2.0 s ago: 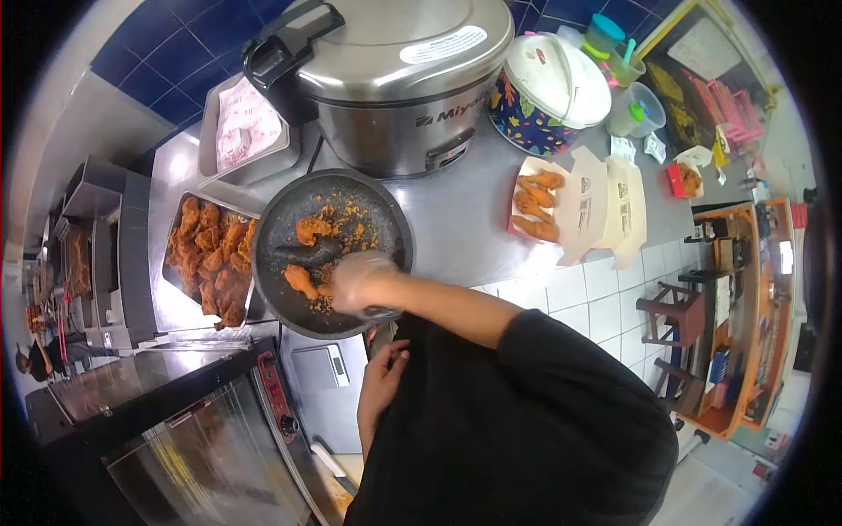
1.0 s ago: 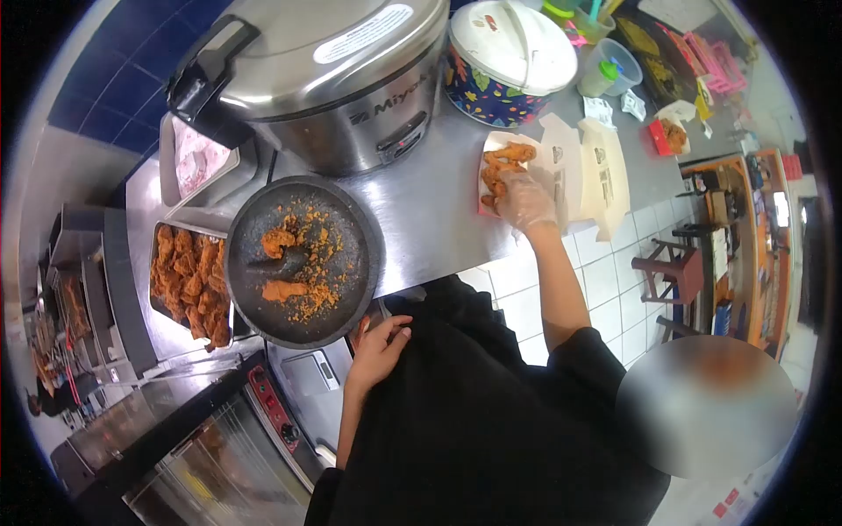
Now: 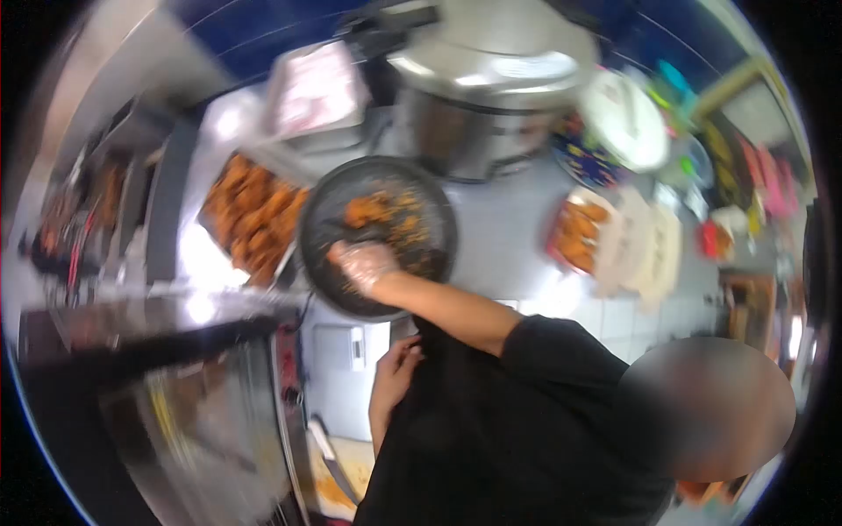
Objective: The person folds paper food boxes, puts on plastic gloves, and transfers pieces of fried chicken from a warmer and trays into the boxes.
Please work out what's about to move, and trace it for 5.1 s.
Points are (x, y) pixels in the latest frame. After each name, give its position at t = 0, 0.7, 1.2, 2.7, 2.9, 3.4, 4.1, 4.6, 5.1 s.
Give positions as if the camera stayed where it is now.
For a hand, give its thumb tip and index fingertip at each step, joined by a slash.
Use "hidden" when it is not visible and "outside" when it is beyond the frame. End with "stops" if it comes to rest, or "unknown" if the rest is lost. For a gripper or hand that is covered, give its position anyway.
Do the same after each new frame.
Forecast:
red and white paper food box: (587, 234) (587, 234) (587, 234) (632, 370) (674, 352) (702, 243) stops
small fried chicken drumstick: (337, 251) (598, 207) (601, 207) hidden hidden hidden hidden hidden hidden
fried chicken drumstick: hidden hidden hidden hidden hidden hidden hidden (278, 231) (280, 203)
left hand: (418, 350)/(418, 337) (476, 333)/(479, 322) (516, 270)/(514, 265) (605, 378)/(614, 339) (655, 362)/(655, 331) (695, 260)/(680, 245) (623, 375)/(615, 372) (416, 424)/(413, 422) (356, 383)/(357, 381)
right hand: (344, 257)/(351, 255) (598, 219)/(608, 209) (558, 296)/(550, 302) (653, 386)/(639, 378) (696, 359)/(680, 359) (732, 270)/(724, 272) (675, 298)/(634, 255) (294, 224)/(285, 213) (282, 204)/(288, 191)

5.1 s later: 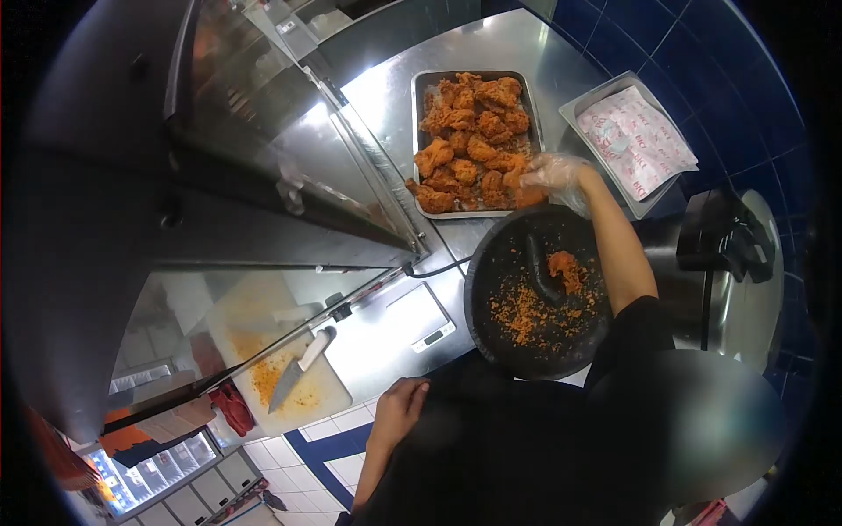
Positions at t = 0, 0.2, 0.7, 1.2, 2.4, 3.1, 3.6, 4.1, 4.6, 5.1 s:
fried chicken drumstick: (521, 178) (527, 165) (601, 376) (625, 461) hidden (656, 457) stops
fried chicken piece: hidden hidden hidden hidden (499, 164) (628, 466) hidden hidden hidden (635, 454)
fried chicken piece: hidden hidden hidden hidden (467, 170) hidden hidden (447, 179) (588, 265) (642, 472)
left hand: (426, 387)/(425, 382) (428, 381)/(427, 377) (450, 409)/(452, 405) (512, 432)/(511, 425) (451, 354)/(457, 343) (550, 436)/(556, 430) (520, 415)/(526, 408) (440, 373)/(448, 365) (475, 376)/(482, 368) (554, 436)/(557, 430)
right hand: (527, 185)/(534, 175) (541, 146)/(532, 151) (617, 396)/(613, 365) (638, 477)/(639, 468) (500, 188)/(507, 168) (628, 467)/(638, 464) (641, 435)/(648, 429) (459, 178)/(462, 169) (605, 284)/(606, 269) (632, 472)/(632, 473)

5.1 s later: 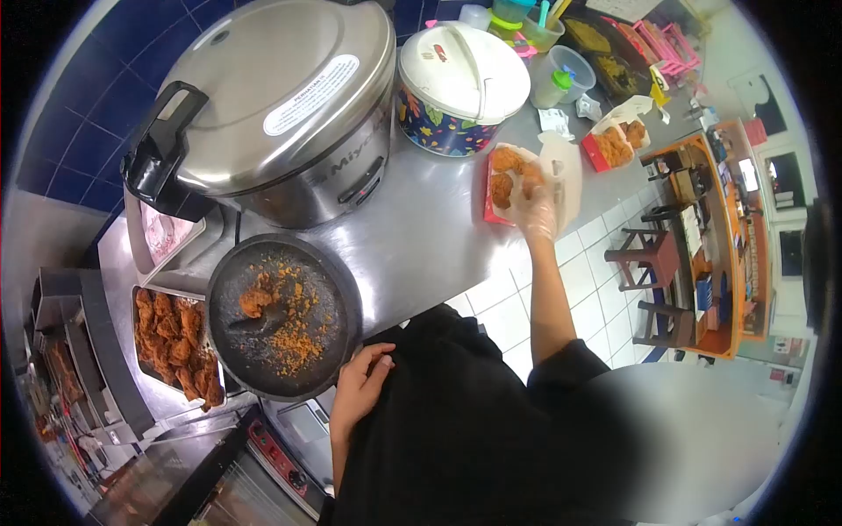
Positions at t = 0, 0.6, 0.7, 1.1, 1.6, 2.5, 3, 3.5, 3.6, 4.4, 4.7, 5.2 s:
fried chicken piece: hidden (186, 402) (186, 402) (192, 388) (181, 321) hidden hidden hidden hidden hidden hidden hidden
left hand: (387, 359)/(390, 347) (335, 408)/(335, 396) (329, 422)/(328, 410) (312, 445)/(311, 434) (329, 409)/(331, 397) (373, 358)/(374, 346) (292, 445)/(296, 437) (294, 428)/(299, 422) (297, 420)/(301, 415) (286, 411)/(291, 406) stops
right hand: (526, 193)/(531, 190) (223, 348)/(212, 338) (197, 387)/(193, 384) (201, 377)/(197, 367) (192, 292)/(201, 294) (496, 202)/(495, 193) (181, 359)/(181, 344) (161, 328)/(153, 331) (164, 327)/(154, 330) (173, 332)/(169, 326) (162, 318)/(152, 302) (125, 329)/(134, 337)

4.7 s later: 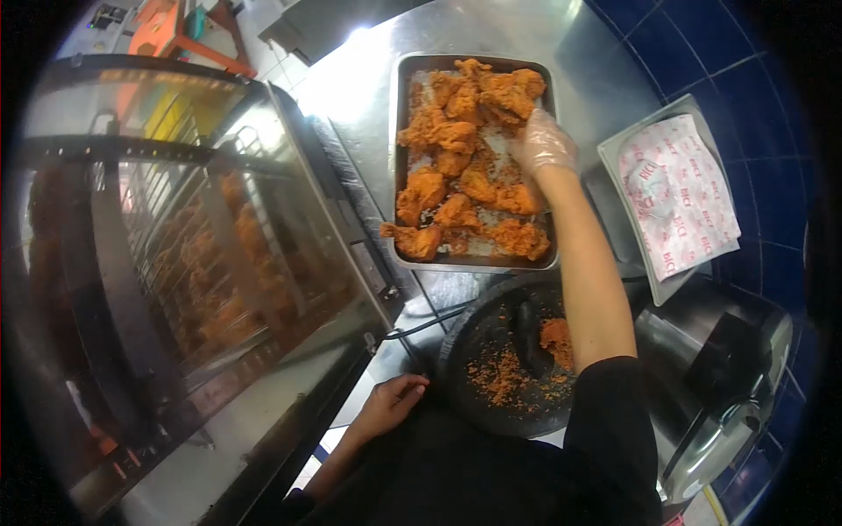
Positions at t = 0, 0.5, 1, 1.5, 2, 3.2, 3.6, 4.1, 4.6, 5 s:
large fried chicken drumstick: (510, 95) (543, 157) (573, 422) (578, 495) (577, 493) (577, 493) (577, 493) (577, 493) hidden hidden
left hand: (421, 389)/(424, 381) (426, 391)/(429, 384) (454, 432)/(458, 424) (503, 493)/(508, 485) (484, 486)/(487, 477) (556, 518)/(579, 504) (558, 509)/(580, 487) (553, 525)/(579, 507) (500, 472)/(483, 470) (453, 456)/(464, 414)
right hand: (518, 141)/(537, 118) (566, 141)/(532, 137) (594, 437)/(582, 407) (579, 504)/(590, 501) (595, 521)/(596, 518) (533, 503)/(530, 494) (536, 509)/(533, 501) (537, 513)/(533, 502) (546, 484)/(542, 484) (516, 388)/(520, 372)

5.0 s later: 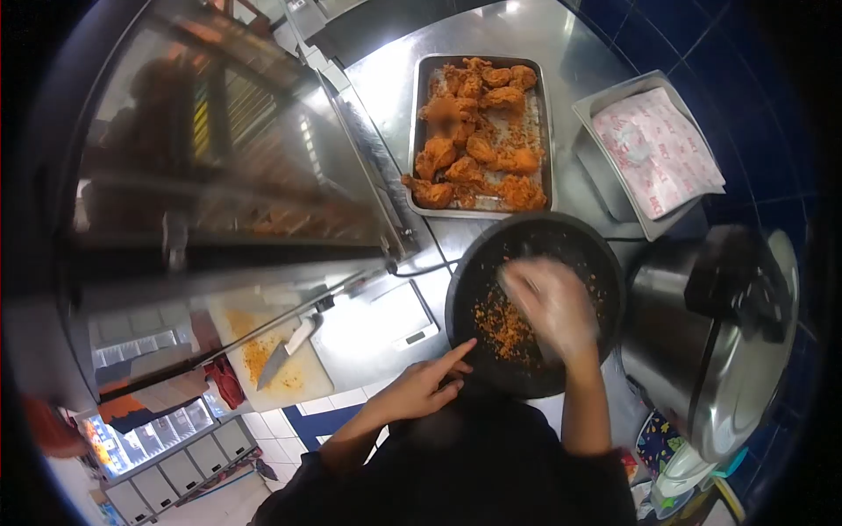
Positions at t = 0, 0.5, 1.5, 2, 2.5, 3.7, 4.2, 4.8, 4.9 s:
metal tray of fried chicken: (480, 137) (480, 137) (480, 137) (480, 137) (480, 137) (483, 20) (546, 369) (508, 357) (505, 336)
left hand: (457, 387)/(469, 336) (450, 320)/(467, 287) (445, 300)/(460, 280) (446, 302)/(460, 282) (450, 209)/(454, 207) (415, 111)/(402, 106) (385, 385)/(383, 366) (403, 318)/(403, 307) (404, 306)/(401, 307)
right hand: (514, 281)/(517, 270) (468, 172)/(469, 163) (462, 110)/(466, 93) (445, 113)/(444, 109) (527, 82)/(539, 76) (592, 7)/(594, 23) (675, 413)/(653, 405) (525, 431)/(521, 425) (530, 439)/(531, 434)

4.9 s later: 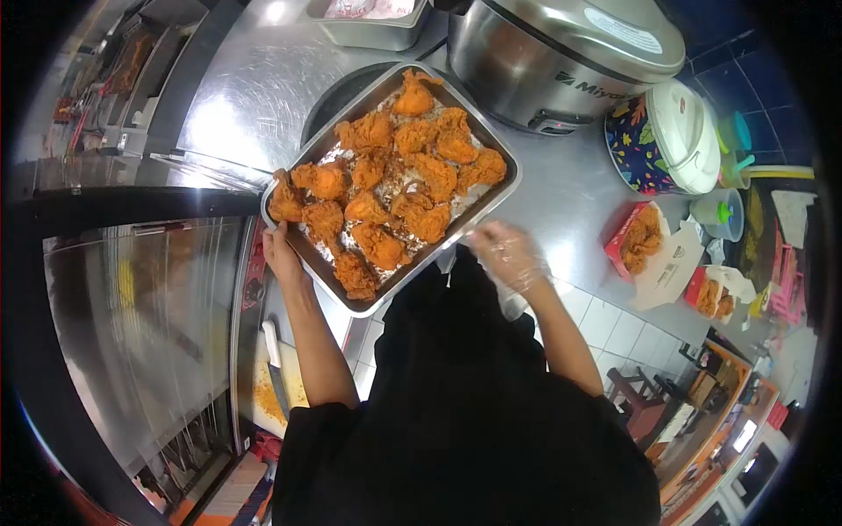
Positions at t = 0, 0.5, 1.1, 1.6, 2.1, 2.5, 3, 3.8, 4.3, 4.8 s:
metal tray of fried chicken: (391, 188) (383, 189) (386, 186) (377, 182) (366, 184) (366, 187) (366, 188) (375, 189) (377, 189) (389, 185)
fried chicken piece: (484, 168) (468, 177) (508, 154) hidden hidden hidden hidden hidden hidden hidden
fried chicken piece: (454, 135) (454, 135) (454, 135) (458, 155) (667, 244) hidden hidden hidden hidden hidden
left hand: (285, 224)/(284, 227) (282, 219)/(281, 227) (281, 216)/(281, 223) (281, 216)/(284, 216) (279, 216)/(284, 211) (279, 216)/(286, 211) (274, 218)/(279, 213) stops
right hand: (475, 228)/(480, 229) (483, 173)/(487, 161) (485, 162)/(487, 154) (487, 182)/(504, 164) (664, 252)/(669, 262) (649, 241)/(663, 246) (644, 263)/(644, 261) (657, 220)/(652, 211) (653, 220)/(653, 207) (659, 224)/(665, 217)

